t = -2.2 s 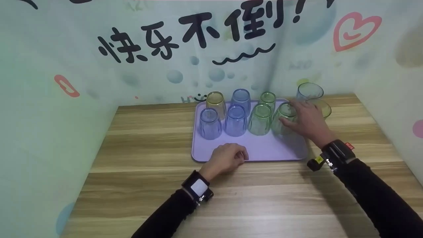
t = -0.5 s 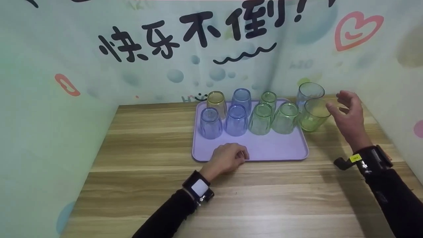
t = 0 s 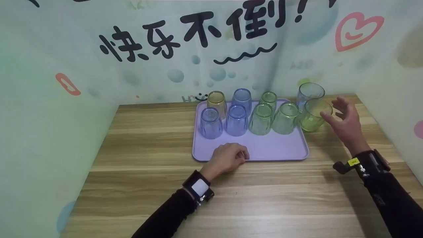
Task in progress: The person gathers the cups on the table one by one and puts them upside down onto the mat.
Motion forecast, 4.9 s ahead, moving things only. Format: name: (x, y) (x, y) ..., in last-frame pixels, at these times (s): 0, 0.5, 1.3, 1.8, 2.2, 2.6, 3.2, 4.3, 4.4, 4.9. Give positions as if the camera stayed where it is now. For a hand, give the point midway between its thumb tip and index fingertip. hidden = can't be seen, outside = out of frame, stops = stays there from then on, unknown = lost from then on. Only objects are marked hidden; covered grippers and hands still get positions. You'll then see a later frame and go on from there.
green glass cup: (315, 115) (315, 115) (314, 115) (315, 114) (315, 115) (315, 115) (316, 115) (327, 107) (329, 105) (325, 99)
right hand: (329, 100) (320, 110) (311, 114) (310, 116) (310, 117) (310, 118) (311, 118) (320, 110) (321, 109) (318, 103)

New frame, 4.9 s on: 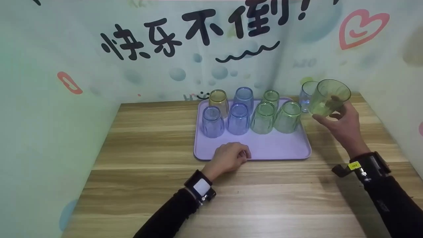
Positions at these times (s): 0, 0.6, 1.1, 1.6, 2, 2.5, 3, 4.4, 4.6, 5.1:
green glass cup: (329, 98) (318, 99) (305, 108) (290, 115) (287, 119) (282, 130) (286, 137) (264, 140) stops
right hand: (321, 102) (312, 104) (301, 112) (297, 120) (297, 121) (297, 119) (294, 119) (268, 126) stops

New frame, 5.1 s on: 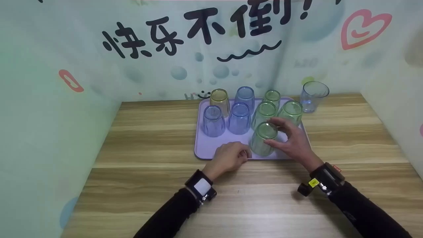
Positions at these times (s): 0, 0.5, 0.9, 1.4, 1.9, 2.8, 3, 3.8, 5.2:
right hand: (268, 126) (277, 121) (291, 111) (327, 96) (332, 97) (322, 98) (322, 97) (313, 96) (312, 97)

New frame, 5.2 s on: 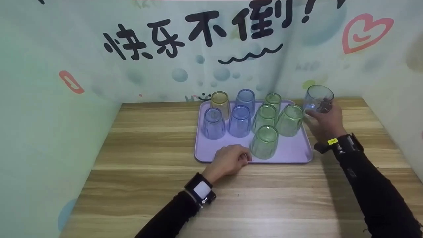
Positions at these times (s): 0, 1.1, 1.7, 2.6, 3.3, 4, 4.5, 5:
blue glass cup: (317, 100) (321, 88) (327, 82) (337, 80) (337, 87) (329, 102) (323, 109) (321, 113)
right hand: (313, 100) (318, 90) (323, 84) (331, 83) (331, 91) (324, 105) (321, 111) (322, 115)

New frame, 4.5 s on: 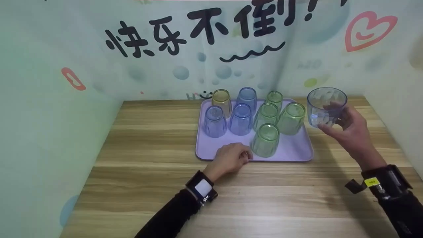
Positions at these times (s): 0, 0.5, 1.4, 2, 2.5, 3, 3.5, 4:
blue glass cup: (325, 108) (323, 111) (319, 120) (313, 131) (302, 139) (297, 141) stops
right hand: (322, 110) (324, 114) (327, 118) (321, 121) (309, 124) (300, 128) (297, 129) (296, 129)

